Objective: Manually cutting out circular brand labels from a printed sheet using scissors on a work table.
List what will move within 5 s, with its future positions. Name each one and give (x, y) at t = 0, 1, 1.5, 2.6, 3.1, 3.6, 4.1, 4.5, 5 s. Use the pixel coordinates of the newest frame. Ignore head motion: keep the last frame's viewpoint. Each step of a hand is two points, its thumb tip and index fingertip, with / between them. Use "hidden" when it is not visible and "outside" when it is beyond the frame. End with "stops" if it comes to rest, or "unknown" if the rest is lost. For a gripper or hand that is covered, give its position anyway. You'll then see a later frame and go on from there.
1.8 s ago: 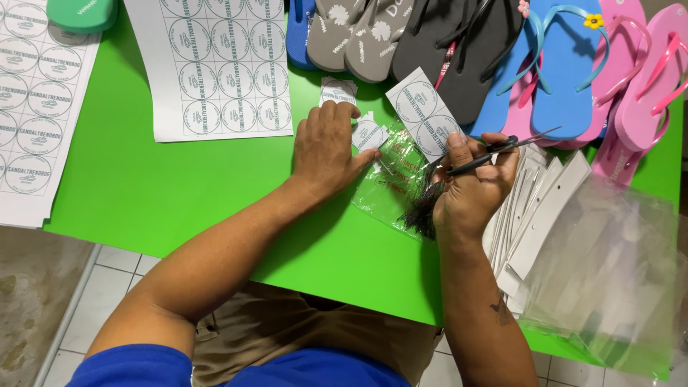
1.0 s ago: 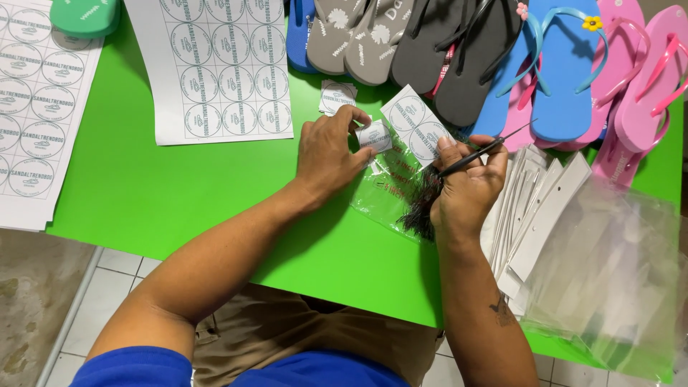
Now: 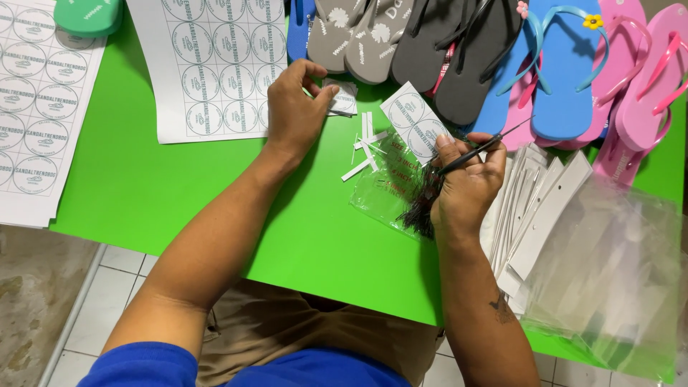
black-handled scissors: (479, 149) (476, 149) (473, 148) (392, 172) stops
printed label strip with blank margin: (417, 123) (396, 111) (399, 123) (385, 112) stops
left hand: (337, 89)/(325, 76) (382, 109)/(370, 117) (396, 128)/(388, 127) (382, 115)/(377, 118) (388, 121)/(381, 124) stops
right hand: (443, 140)/(472, 141) (434, 139)/(456, 134) (439, 136)/(465, 132) (383, 172)/(368, 202) (381, 172)/(371, 206) stops

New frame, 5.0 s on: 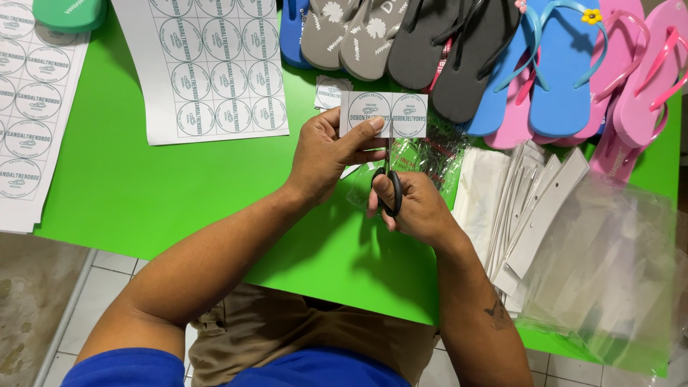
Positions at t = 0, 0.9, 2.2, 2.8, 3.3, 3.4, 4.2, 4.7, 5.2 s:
printed label strip with blank margin: (384, 115) (383, 114) (385, 126) (384, 125) (383, 125) (384, 125) (383, 124) (380, 125) (387, 135)

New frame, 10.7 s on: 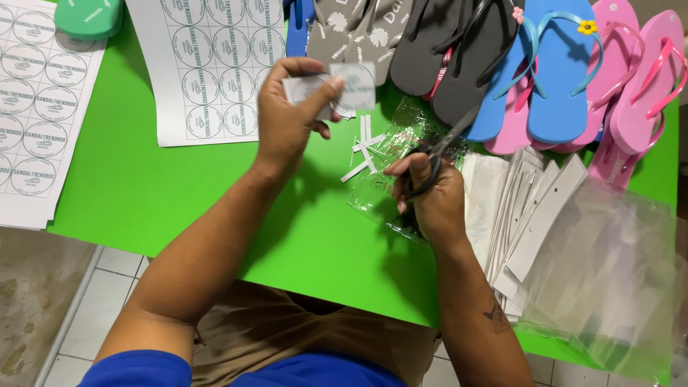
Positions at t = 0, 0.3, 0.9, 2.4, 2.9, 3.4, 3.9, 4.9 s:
black-handled scissors: (435, 154) (450, 157) (459, 154) (460, 156) (446, 154) (442, 155) (446, 155) (395, 175)
printed label strip with blank margin: (310, 90) (357, 137) (360, 146) (374, 130) (393, 141) (388, 151) (400, 136) (371, 109)
small square paper label: (353, 86) (396, 150) (406, 147) hidden hidden hidden hidden hidden
left hand: (338, 88)/(319, 75) (387, 139)/(374, 119) (388, 152)/(383, 149) (379, 143)/(377, 107) (391, 152)/(387, 115) (386, 146)/(383, 103) (392, 149)/(385, 147) (375, 118)/(364, 126)
right hand: (419, 157)/(396, 175) (415, 148)/(444, 140) (426, 144)/(456, 141) (430, 142)/(449, 137) (412, 150)/(441, 142) (408, 153)/(436, 145) (411, 151)/(442, 145) (393, 173)/(366, 199)

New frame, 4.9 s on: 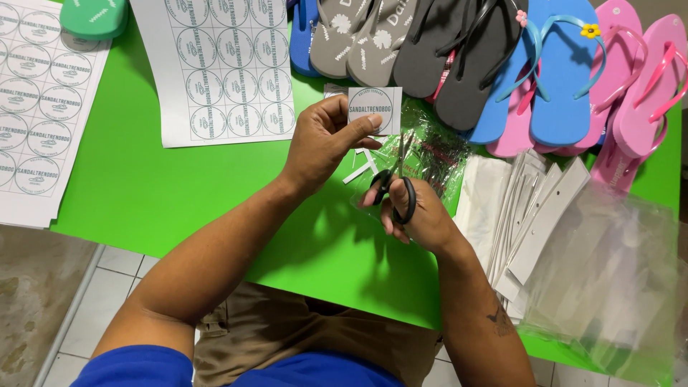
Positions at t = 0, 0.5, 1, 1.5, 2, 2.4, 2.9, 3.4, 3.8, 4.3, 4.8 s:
printed label strip with blank margin: (374, 111) (381, 121) stops
left hand: (377, 120)/(366, 127) (386, 130)/(375, 135) (384, 131)/(372, 136) (384, 132)/(374, 137) (385, 133)/(375, 137) (385, 133)/(375, 137) (385, 132)/(373, 137) stops
right hand: (395, 175)/(368, 200) (383, 182)/(368, 210) (380, 179)/(365, 209) (380, 177)/(365, 209) (382, 178)/(368, 210) (382, 179)/(368, 211) (380, 178)/(369, 212) stops

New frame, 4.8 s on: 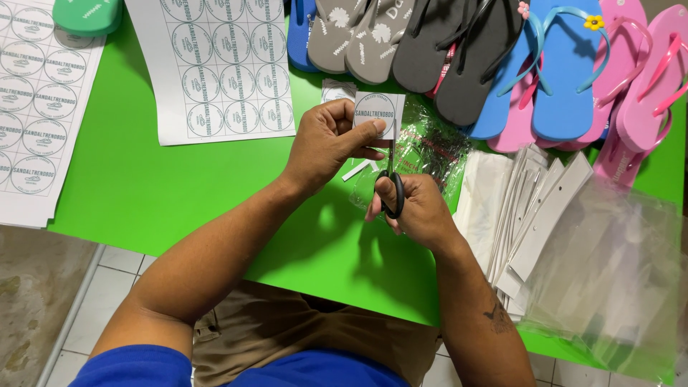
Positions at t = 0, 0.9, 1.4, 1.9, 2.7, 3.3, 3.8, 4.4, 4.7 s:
printed label strip with blank margin: (378, 116) (372, 118) (372, 124) (372, 124) (370, 125) (374, 132) stops

